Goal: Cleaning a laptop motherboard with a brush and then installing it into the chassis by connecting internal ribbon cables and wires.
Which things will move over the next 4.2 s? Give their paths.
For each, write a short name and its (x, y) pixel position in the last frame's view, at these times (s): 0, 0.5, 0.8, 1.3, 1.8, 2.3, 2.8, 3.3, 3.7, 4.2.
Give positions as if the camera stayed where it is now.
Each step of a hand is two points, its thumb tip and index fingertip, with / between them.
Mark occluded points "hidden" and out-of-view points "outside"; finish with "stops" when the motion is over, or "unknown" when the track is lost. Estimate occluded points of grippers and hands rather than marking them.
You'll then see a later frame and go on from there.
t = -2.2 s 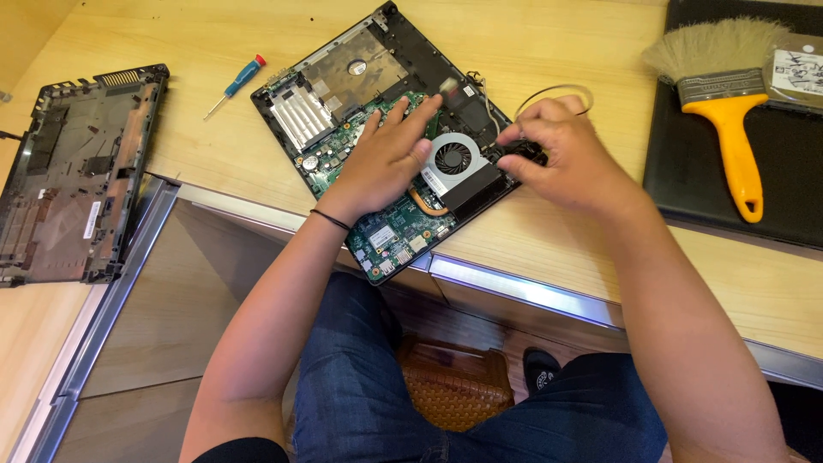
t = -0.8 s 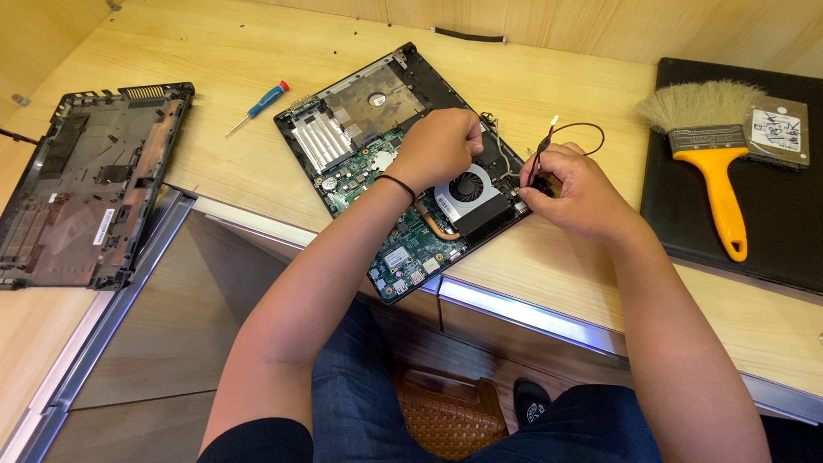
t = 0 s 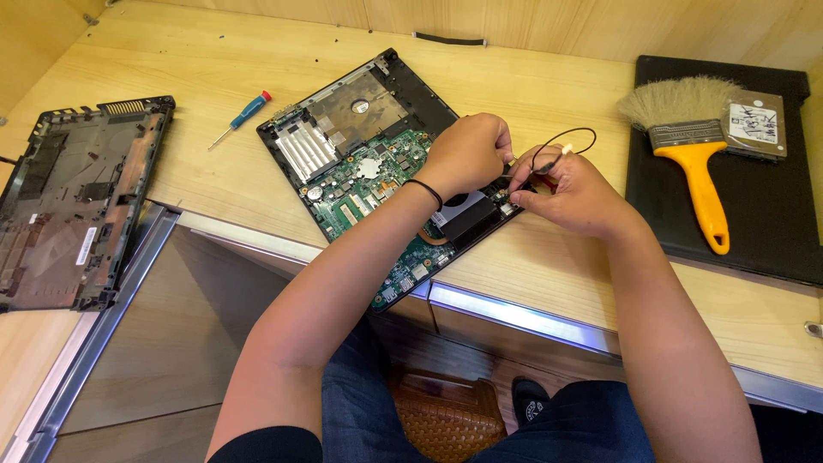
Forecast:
open laptop chassis with motherboard: (388, 180) (388, 180) (388, 180) (388, 180) (390, 181) (412, 229) stops
black cable with white connector: (550, 163) (545, 144) (545, 143) (537, 137) (529, 130) (537, 129) (528, 113) (528, 113) (528, 113) (500, 114)
thin black antenna wire: (586, 129) (600, 124) (598, 122) (577, 116) (543, 104) (554, 100) (523, 78) (518, 72) stops
gray display cable: (507, 170) (487, 157) stops
left hand: (508, 156)/(502, 163) (471, 159)/(471, 153) (453, 165)/(456, 163) (328, 246)/(363, 228) (352, 275)/(358, 263) (430, 342)/(431, 330) (469, 338)/(472, 335) (449, 387)/(457, 391) (428, 390)/(425, 384) (422, 391)/(423, 385)
right hand: (511, 200)/(511, 191) (516, 193)/(512, 187) (517, 193)/(512, 186) (515, 190)/(514, 186) (518, 188)/(516, 184) (542, 162)/(544, 170) (545, 151)/(568, 97) (550, 145)/(548, 145) (537, 164)/(517, 166) (507, 176)/(510, 178)

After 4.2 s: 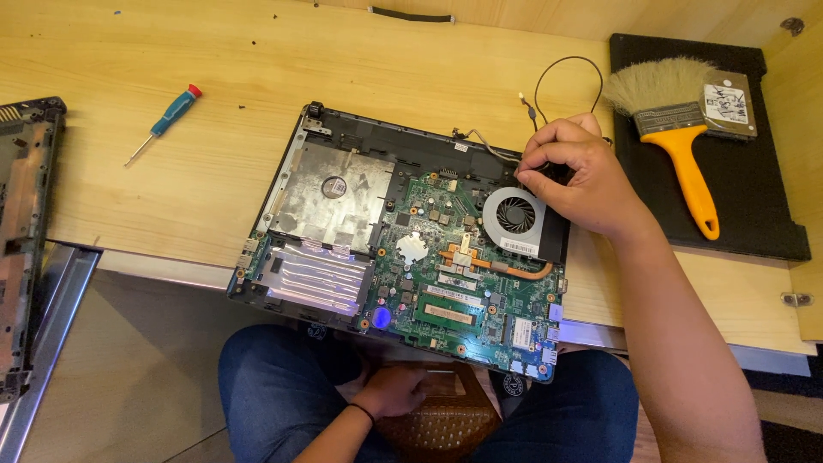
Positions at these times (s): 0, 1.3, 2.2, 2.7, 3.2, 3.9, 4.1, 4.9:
black cable with white connector: (531, 112) (495, 133) (538, 126) (521, 154) (546, 152) (455, 189) (444, 182) (448, 187)
left hand: (423, 394)/(421, 387) (452, 396)/(435, 412) stops
right hand: (517, 174)/(521, 175) (512, 170)/(511, 173) (540, 146)/(549, 113) (522, 151)/(517, 144) (561, 154)/(557, 147) (479, 192)/(472, 187) (471, 182)/(463, 178) (462, 189)/(461, 180)

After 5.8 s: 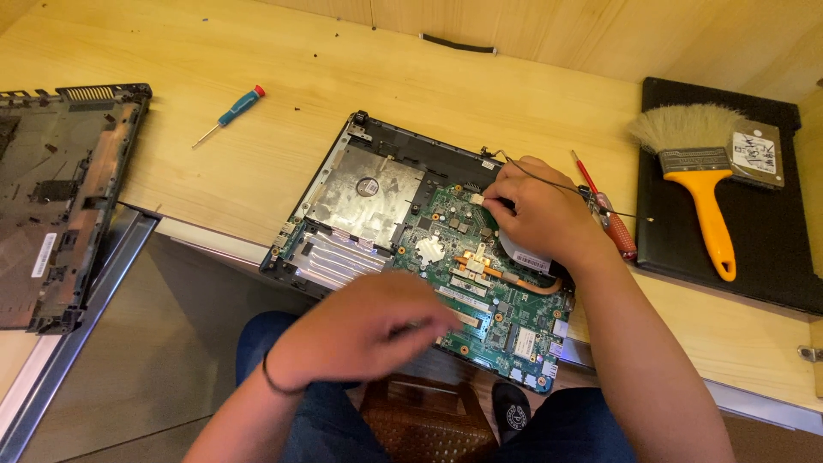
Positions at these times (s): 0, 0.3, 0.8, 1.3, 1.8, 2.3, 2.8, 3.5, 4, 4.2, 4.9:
thin black antenna wire: (553, 184) (553, 184) hidden hidden hidden (503, 307) (590, 210) (665, 127) (669, 119) (661, 141) (605, 181)
gray display cable: (517, 168) (517, 168) (517, 168) (517, 168) (517, 168) (517, 168) (517, 168) (517, 168) (528, 174) (552, 154) (529, 200)
left hand: (446, 330)/(459, 334) (457, 209)/(462, 207) (460, 207)/(471, 199) (456, 212)/(473, 200) (458, 213)/(472, 203) (458, 212)/(471, 202) (458, 213)/(471, 204) (466, 206)/(476, 201) (505, 152)/(508, 157) (532, 131)/(535, 137) (501, 206)/(509, 199)
right hand: (488, 203)/(487, 201) (487, 207)/(488, 201) (489, 207)/(492, 203) (488, 206)/(493, 205) (490, 203)/(492, 203) (507, 309)/(489, 304) (512, 233)/(509, 229) (749, 106)/(754, 106) (758, 140)/(766, 131) (742, 131)/(792, 128) (631, 156)/(620, 148)

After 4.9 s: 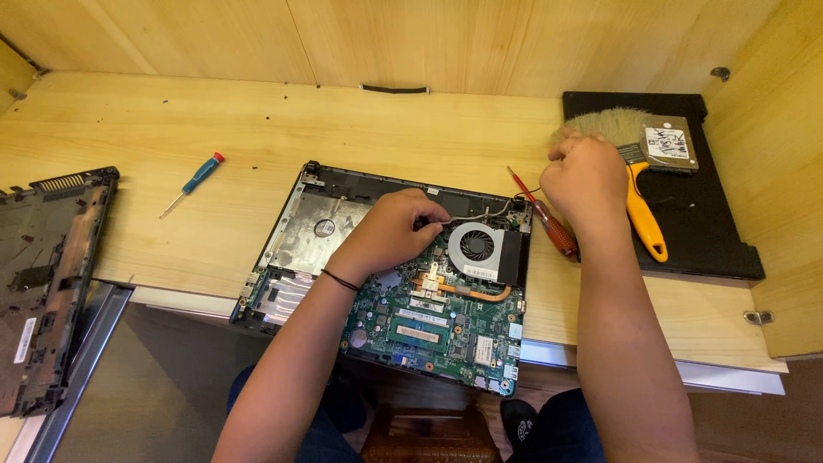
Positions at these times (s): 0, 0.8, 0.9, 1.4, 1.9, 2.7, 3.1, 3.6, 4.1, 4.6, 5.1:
thin black antenna wire: (532, 192) (533, 233) stops
gray display cable: (468, 219) (434, 224) (434, 224) (436, 224) (439, 224) (428, 230) stops
left hand: (440, 228)/(447, 221) (431, 225)/(435, 204) (430, 222)/(436, 205) (428, 231)/(436, 213) (433, 229)/(432, 222) (420, 227)/(422, 223) stops
right hand: (558, 166)/(548, 160) (438, 235)/(435, 224) (437, 231)/(437, 225) (440, 226)/(439, 223) (443, 236)/(440, 227) (437, 232)/(438, 229) stops

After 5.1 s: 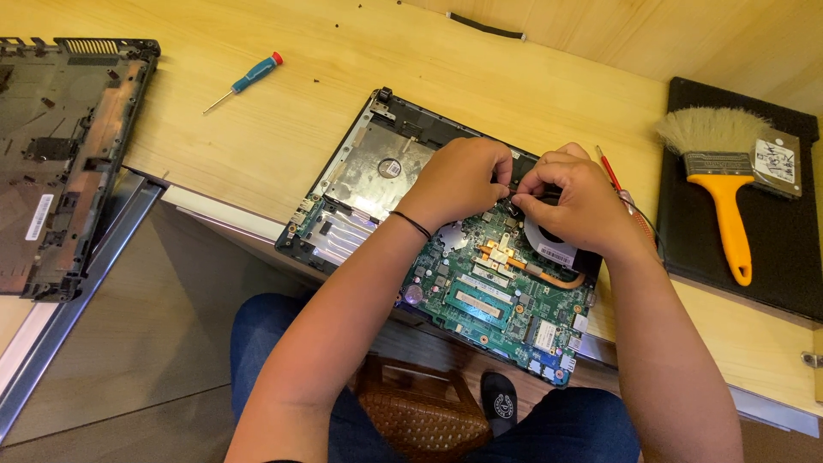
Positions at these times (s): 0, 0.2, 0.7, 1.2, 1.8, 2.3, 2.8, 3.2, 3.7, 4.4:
left hand: (503, 191)/(500, 190) (503, 192)/(499, 189) (503, 194)/(501, 188) (489, 202)/(491, 201) (464, 225)/(468, 227) (481, 203)/(488, 203) (476, 204)/(489, 205) (473, 200)/(496, 198) (472, 198)/(508, 191) (473, 197)/(500, 189)

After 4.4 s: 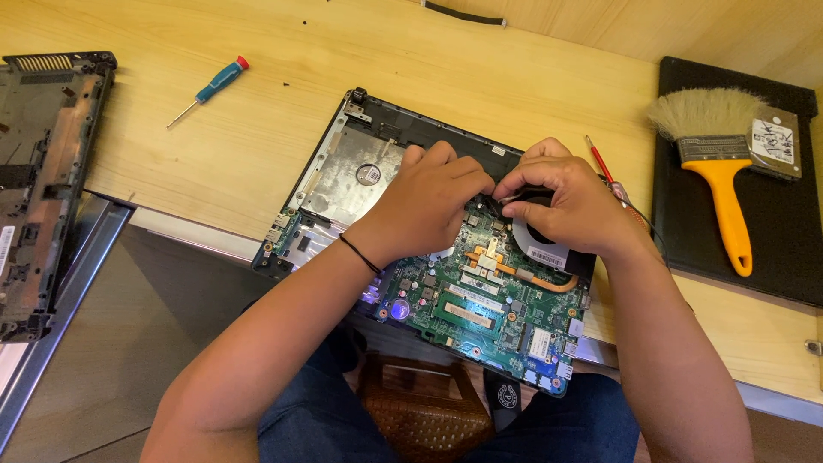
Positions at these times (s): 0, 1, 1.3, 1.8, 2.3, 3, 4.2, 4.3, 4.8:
left hand: (457, 201)/(485, 191) (458, 200)/(486, 192) (458, 199)/(486, 193) (459, 198)/(483, 194) (474, 207)/(484, 194) (485, 196)/(481, 198) (470, 196)/(478, 204) stops
right hand: (501, 213)/(504, 199) (494, 210)/(498, 213) (497, 210)/(502, 211) (501, 205)/(502, 197) (502, 193)/(501, 185) (500, 188)/(504, 194) (493, 199)/(502, 199) stops

